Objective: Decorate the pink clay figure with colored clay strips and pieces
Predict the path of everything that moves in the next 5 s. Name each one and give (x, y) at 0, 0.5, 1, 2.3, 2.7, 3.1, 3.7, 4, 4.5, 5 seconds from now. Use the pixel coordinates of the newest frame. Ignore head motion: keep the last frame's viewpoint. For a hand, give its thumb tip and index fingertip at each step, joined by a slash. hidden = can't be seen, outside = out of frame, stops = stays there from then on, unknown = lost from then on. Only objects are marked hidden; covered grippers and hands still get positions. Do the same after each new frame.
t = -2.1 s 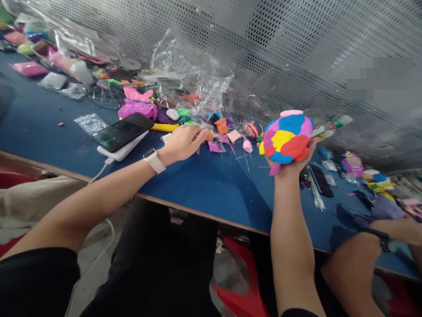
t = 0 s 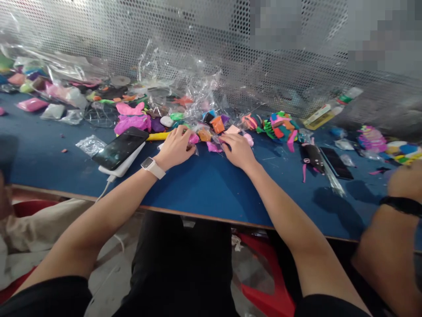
small pink clay packet: (194, 138) (193, 137) (208, 142) (223, 134) stops
thin silver wire: hidden hidden hidden hidden hidden (194, 140) (194, 140) (194, 140) (188, 109) (190, 103)
thin silver wire: hidden hidden hidden hidden hidden (194, 142) (194, 142) (194, 142) (188, 109) (190, 103)
left hand: (191, 145)/(194, 136) (188, 143)/(192, 135) (200, 141)/(200, 143) (188, 140)/(191, 139) (192, 134)/(191, 137) (190, 133)/(191, 136) (190, 135)/(193, 133) (186, 125)/(191, 128) (188, 114)/(190, 109) (186, 102)/(186, 97)
right hand: (221, 144)/(215, 138) (219, 145)/(215, 137) (205, 151)/(203, 134) (200, 163)/(198, 154) (201, 166)/(198, 157) (199, 169)/(194, 158) (199, 170)/(192, 161) stops

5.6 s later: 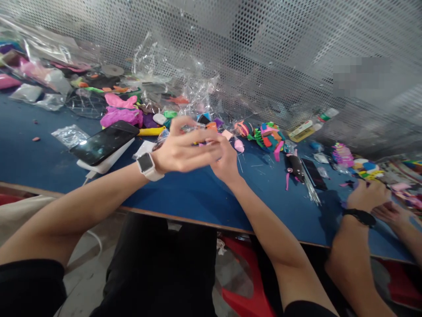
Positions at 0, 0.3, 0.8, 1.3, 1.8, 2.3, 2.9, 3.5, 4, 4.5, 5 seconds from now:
thin silver wire: (215, 134) (219, 129) (223, 128) (209, 140) (209, 140) (206, 135) (201, 138) (187, 157) (187, 163) (195, 173) (191, 175)
thin silver wire: (215, 134) (219, 129) (224, 123) (210, 142) (211, 144) (213, 154) (218, 121) (225, 158) (226, 173) stops
left hand: (211, 152)/(218, 155) (221, 182)/(227, 186) (208, 145)/(214, 145) (209, 139)/(207, 144) (210, 138)/(206, 144) (208, 138)/(203, 145) (211, 132)/(208, 138) (208, 126)/(205, 134) (209, 134)/(208, 137) (217, 142)/(219, 138) (212, 154)/(218, 143)
right hand: (204, 150)/(202, 138) (216, 143)/(209, 137) (218, 143)/(220, 138) (208, 147)/(208, 149) (210, 144)/(210, 149) (213, 143)/(215, 149) (221, 138)/(216, 152) (217, 138)/(209, 137) (210, 150)/(212, 155) (209, 145)/(208, 152) (206, 145)/(208, 150)

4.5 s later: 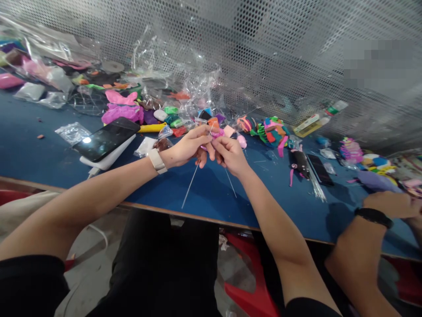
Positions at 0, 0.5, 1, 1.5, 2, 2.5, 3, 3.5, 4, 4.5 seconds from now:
thin silver wire: (196, 169) (192, 172) (188, 171) (185, 167) (187, 169) (189, 169) (188, 172) (193, 174) (187, 171) (182, 171)
thin silver wire: (226, 170) (228, 168) (230, 175) (231, 176) (230, 179) (234, 183) (229, 180) (229, 180) (231, 180) (233, 181)
left hand: (218, 137)/(220, 133) (213, 150)/(220, 138) (217, 148)/(222, 138) (219, 140)/(218, 134) (220, 140)/(216, 135) (224, 139)/(217, 137) (221, 139)/(214, 138) stops
right hand: (210, 140)/(209, 148) (207, 141)/(210, 146) (212, 136)/(210, 142) (213, 134)/(210, 142) (214, 132)/(213, 144) (217, 132)/(218, 142) (214, 132)/(214, 143) (213, 134)/(213, 142) (214, 134)/(214, 143) (216, 135)/(217, 145)

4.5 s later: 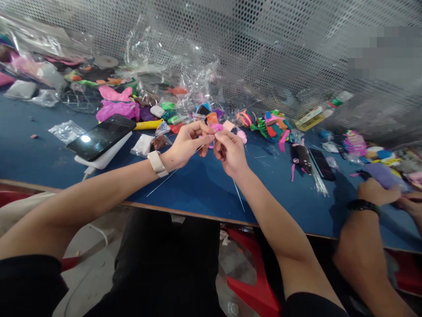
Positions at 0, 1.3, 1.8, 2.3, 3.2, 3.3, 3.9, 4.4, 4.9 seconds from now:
thin silver wire: (179, 168) (178, 166) hidden hidden (190, 159) (192, 165) (206, 169) (203, 175) (199, 166)
thin silver wire: (233, 178) (243, 183) (242, 184) (235, 179) hidden hidden (239, 180) (239, 180) (234, 178)
left hand: (220, 136)/(212, 136) (224, 141)/(216, 143) (222, 137)/(216, 140) (225, 136)/(216, 135) (224, 138)/(222, 131) (224, 136)/(222, 131) (210, 135)/(211, 138) (210, 134)/(207, 137) (205, 136)/(210, 137)
right hand: (214, 131)/(216, 141) (216, 127)/(220, 141) (217, 124)/(219, 141) (215, 128)/(215, 136) (218, 128)/(220, 138) (218, 127)/(220, 139) (211, 133)/(210, 141) (206, 138)/(208, 142) (206, 137)/(208, 143)

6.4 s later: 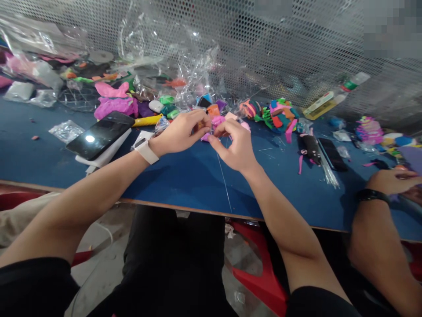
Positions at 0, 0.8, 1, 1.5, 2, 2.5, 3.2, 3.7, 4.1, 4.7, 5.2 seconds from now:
thin silver wire: (222, 171) (213, 133) (212, 133) (211, 136) (214, 128) (220, 133) (220, 133) (220, 130) (220, 129) stops
thin silver wire: (237, 158) hidden hidden hidden hidden hidden hidden hidden hidden (270, 150) (263, 152)
left hand: (207, 130)/(206, 132) (216, 131)/(204, 137) (217, 132)/(202, 138) (220, 134)/(201, 139) (216, 127)/(209, 126) (219, 144)/(216, 140) (219, 133)/(210, 140) (226, 127)/(214, 134) (223, 126)/(213, 131) (225, 124)/(210, 135) (223, 124)/(213, 129)
right hand: (208, 134)/(214, 140) (212, 135)/(211, 139) (212, 136)/(212, 141) (214, 136)/(213, 144) (216, 135)/(219, 146) (220, 131)/(228, 145) (222, 135)/(218, 140) (221, 132)/(217, 136) (224, 128)/(213, 124) (219, 132)/(214, 116) (217, 130)/(213, 135)

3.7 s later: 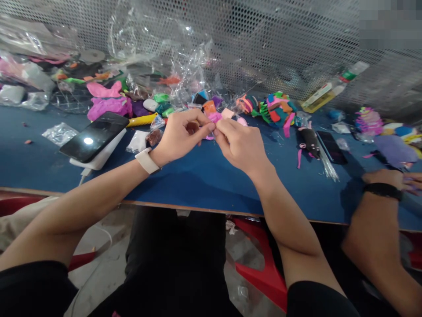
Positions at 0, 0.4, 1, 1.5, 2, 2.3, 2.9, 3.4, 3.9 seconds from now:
thin silver wire: (216, 127) (216, 126) (215, 123) (214, 123) (215, 123) (220, 123) (198, 148) (175, 172) (167, 173)
thin silver wire: hidden hidden (266, 145) (259, 147) (261, 147) (253, 152) (239, 159) (229, 164) (225, 166)
left hand: (221, 123)/(209, 131) (218, 122)/(208, 128) (219, 120)/(205, 132) (218, 120)/(208, 126) (218, 120)/(206, 125) (224, 149)/(220, 118) (226, 132)/(208, 130) (211, 129)/(200, 132) (206, 139)/(193, 137)
right hand: (217, 129)/(213, 133) (219, 124)/(209, 121) (214, 128)/(209, 112) (212, 127)/(209, 132) (212, 126)/(206, 128) (222, 117)/(214, 119) (225, 81)/(218, 101) (200, 124)/(203, 135) (194, 134)/(197, 144)

